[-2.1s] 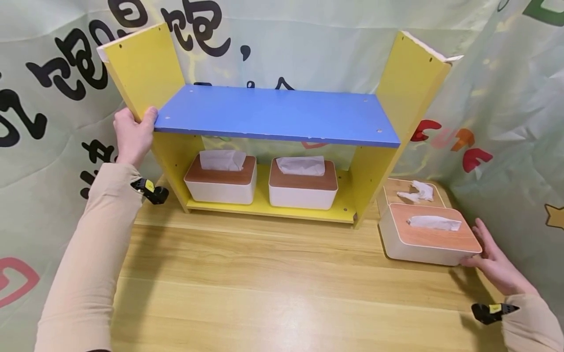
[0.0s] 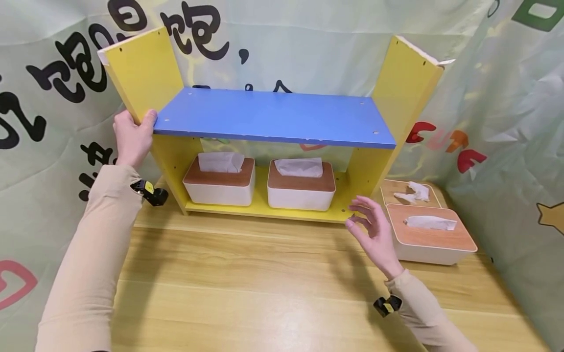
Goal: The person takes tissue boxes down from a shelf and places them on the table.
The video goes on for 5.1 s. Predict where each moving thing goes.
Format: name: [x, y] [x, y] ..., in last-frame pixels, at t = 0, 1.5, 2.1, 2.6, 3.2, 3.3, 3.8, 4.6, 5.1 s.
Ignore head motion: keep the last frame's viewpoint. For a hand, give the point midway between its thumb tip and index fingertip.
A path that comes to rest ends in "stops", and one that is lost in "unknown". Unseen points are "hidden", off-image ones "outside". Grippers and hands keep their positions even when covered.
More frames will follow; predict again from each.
white tissue box with wooden lid: [301, 186] [301, 186] [301, 185] [297, 188] [296, 188] [296, 188] [295, 190] [302, 205] [312, 224]
right hand: [358, 211] [334, 167] [327, 159] [322, 179] [320, 184] [320, 185] [320, 187] [329, 200] [340, 221]

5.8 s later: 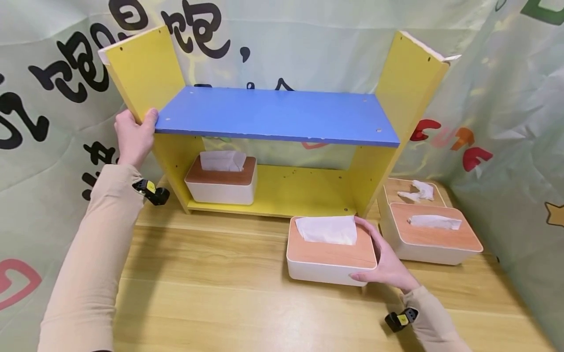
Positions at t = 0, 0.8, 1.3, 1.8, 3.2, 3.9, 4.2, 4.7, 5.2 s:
white tissue box with wooden lid: [331, 250] [340, 251] [346, 249] [348, 248] stops
right hand: [359, 247] [372, 246] [378, 247] [380, 246] [382, 243] [385, 241] [387, 240] [386, 233] [383, 230]

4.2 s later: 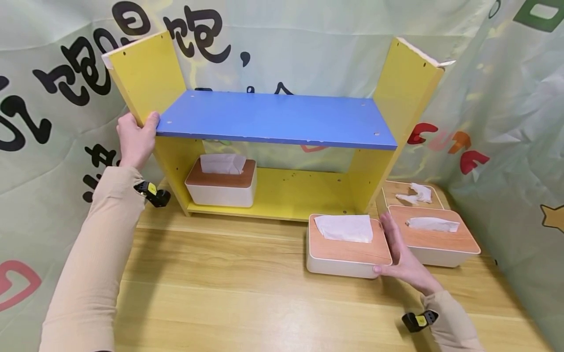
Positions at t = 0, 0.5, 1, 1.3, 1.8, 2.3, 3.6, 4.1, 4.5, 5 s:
left hand: [158, 113] [158, 113] [159, 113] [159, 113] [158, 114] [159, 114] [215, 183] [211, 187] stops
right hand: [385, 241] [384, 235] [381, 232] [389, 220] [413, 150] [403, 117] [400, 127] stops

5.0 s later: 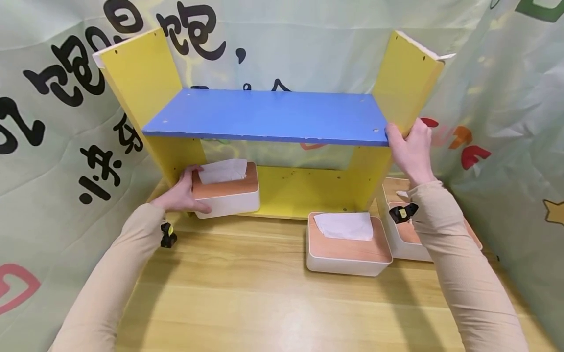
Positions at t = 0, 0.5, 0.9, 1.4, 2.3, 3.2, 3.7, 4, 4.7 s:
white tissue box with wooden lid: [225, 191] [225, 191] [226, 191] [227, 191] [233, 195] [257, 230] [263, 239] stops
left hand: [209, 189] [205, 182] [208, 181] [207, 182] [214, 187] [237, 220] [244, 229] [246, 229] [243, 226]

